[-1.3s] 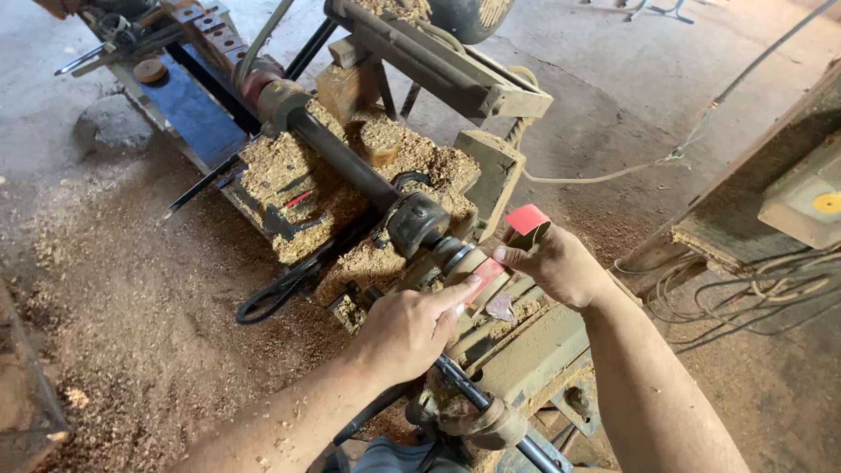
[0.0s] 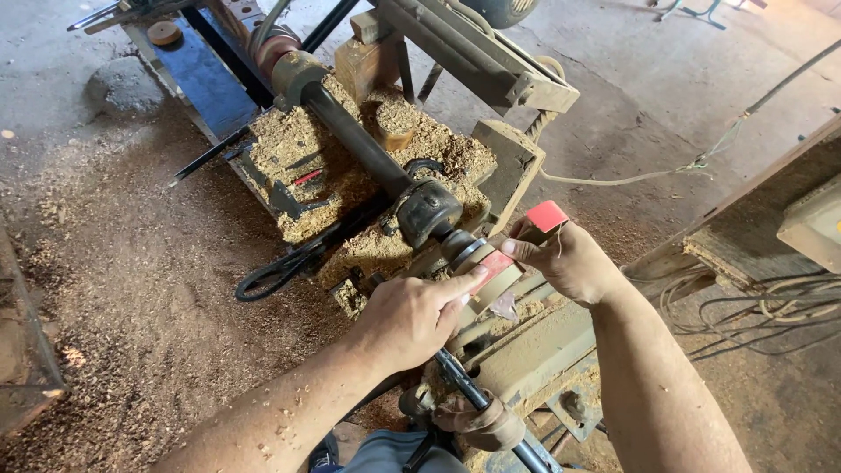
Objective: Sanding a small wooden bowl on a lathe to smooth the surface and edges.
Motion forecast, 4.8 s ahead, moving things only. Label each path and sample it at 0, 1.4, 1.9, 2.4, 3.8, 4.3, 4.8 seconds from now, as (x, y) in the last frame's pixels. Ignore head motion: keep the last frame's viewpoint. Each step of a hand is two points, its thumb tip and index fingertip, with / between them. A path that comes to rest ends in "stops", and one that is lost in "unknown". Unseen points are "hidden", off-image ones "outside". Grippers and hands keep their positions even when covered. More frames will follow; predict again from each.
red sandpaper strip: (518, 246) (522, 262) (502, 241) (518, 260) (506, 240) (513, 258) (499, 234)
left hand: (459, 298)/(483, 271) (469, 317)/(495, 282) (449, 296)/(474, 261) (467, 313)/(490, 283) (455, 296)/(475, 269) (462, 308)/(486, 281) (452, 287)/(460, 265)
right hand: (495, 248)/(506, 243) (509, 260)/(521, 251) (491, 246)/(507, 233) (505, 257)/(520, 249) (490, 247)/(503, 233) (510, 259)/(519, 248) (485, 237)/(498, 244)

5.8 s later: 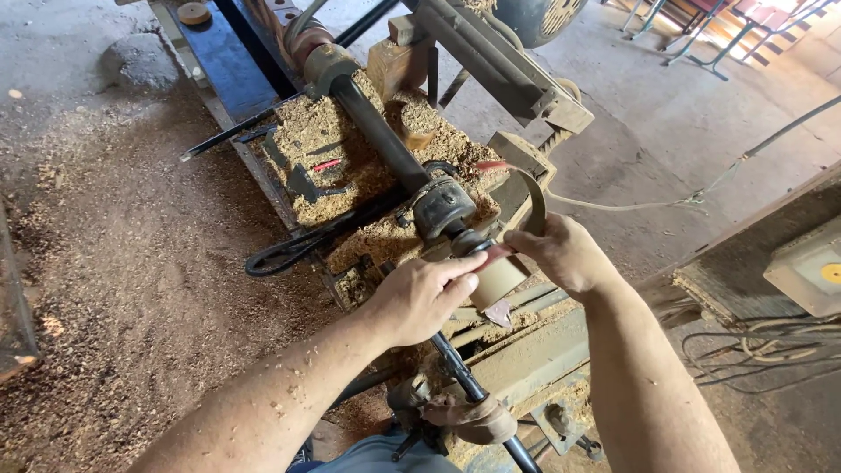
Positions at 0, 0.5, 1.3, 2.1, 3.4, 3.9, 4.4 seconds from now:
red sandpaper strip: (518, 239) (514, 241) (520, 255) (557, 275) (570, 290) (569, 286) (564, 286)
left hand: (470, 272)/(477, 253) (477, 277)/(482, 256) (483, 291)/(494, 266) (500, 318)/(528, 302) (510, 319)/(516, 318) (507, 316)/(513, 312) (501, 315)/(512, 313)
right hand: (498, 239)/(511, 252) (506, 236)/(515, 249) (515, 242)/(522, 261) (547, 271)/(553, 270) (550, 282)/(539, 291) stops

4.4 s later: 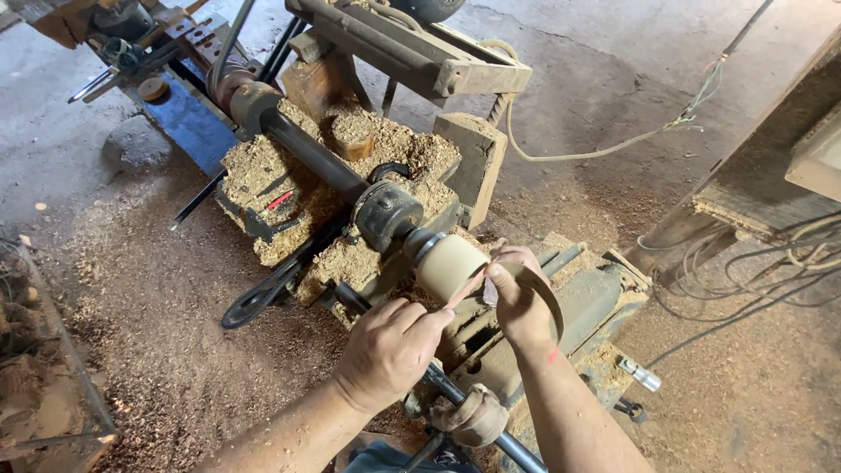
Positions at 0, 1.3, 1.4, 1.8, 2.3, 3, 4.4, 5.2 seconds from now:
red sandpaper strip: (506, 267) (458, 255) (457, 257) (450, 250) (441, 245) (450, 254) (437, 244) (431, 246)
left hand: (439, 316)/(449, 312) (411, 311)/(426, 280) (414, 312)/(427, 277) (408, 303)/(421, 268) (401, 300)/(412, 271) (405, 304)/(420, 277) (394, 297)/(404, 272) (391, 303)/(395, 269)
right hand: (489, 264)/(489, 270) (455, 244)/(462, 249) (459, 248)/(464, 254) (449, 241)/(458, 248) (436, 235)/(447, 243) (446, 248)/(457, 255) (439, 235)/(448, 246) (431, 234)/(441, 244)

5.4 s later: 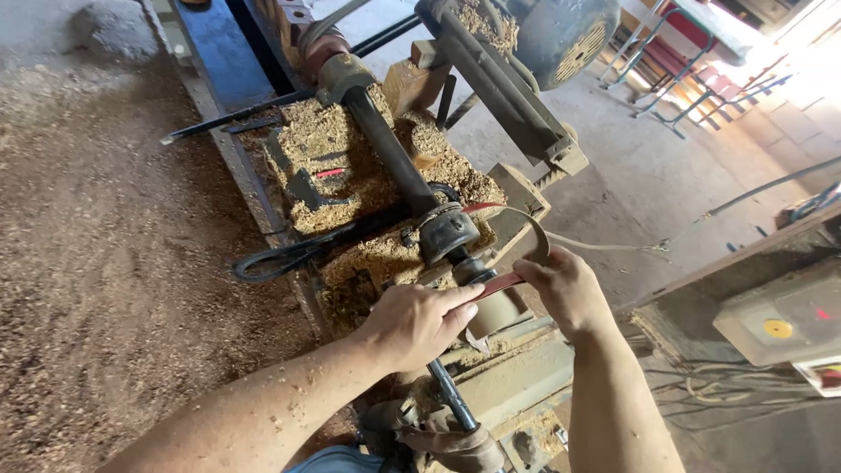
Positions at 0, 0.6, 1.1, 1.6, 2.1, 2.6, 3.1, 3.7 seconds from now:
red sandpaper strip: (518, 273) (505, 265) (518, 264) (526, 288) (602, 400) outside outside (625, 459)
left hand: (471, 303)/(477, 291) (465, 302)/(470, 297) (471, 310)/(476, 286) (481, 322)/(492, 289) (529, 400)/(543, 395) (580, 447)/(583, 377) (495, 438)/(503, 371) (450, 440)/(459, 389)
right hand: (513, 269)/(516, 268) (503, 267)/(505, 266) (510, 266)/(517, 285) (527, 278)/(520, 281) (586, 392)/(555, 408) outside/(576, 431) (546, 375)/(538, 342) (534, 368)/(510, 325)

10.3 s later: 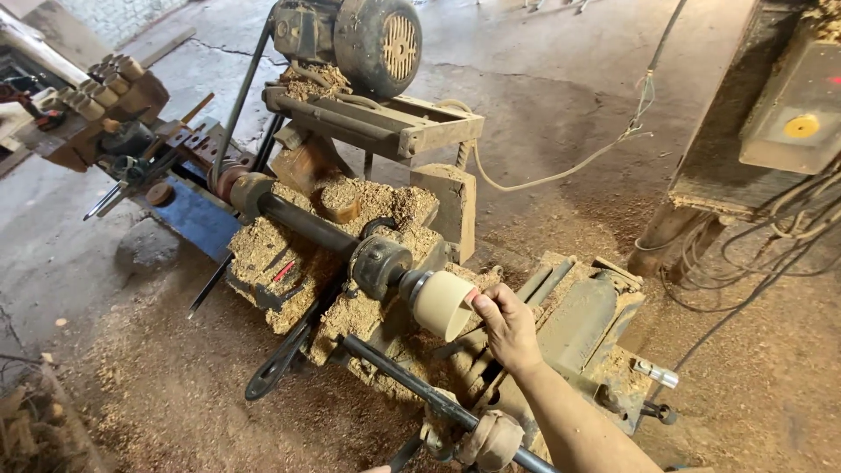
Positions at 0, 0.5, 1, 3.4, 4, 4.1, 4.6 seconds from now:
red sandpaper strip: (476, 298) (477, 297) (484, 293) (417, 303) (405, 323) (402, 326) (384, 319)
right hand: (478, 297)/(481, 309) (478, 297)/(479, 316) (500, 302)/(507, 310) (437, 281)/(434, 264) (414, 294)/(422, 287) (414, 288)/(419, 271) (407, 273)/(407, 277)

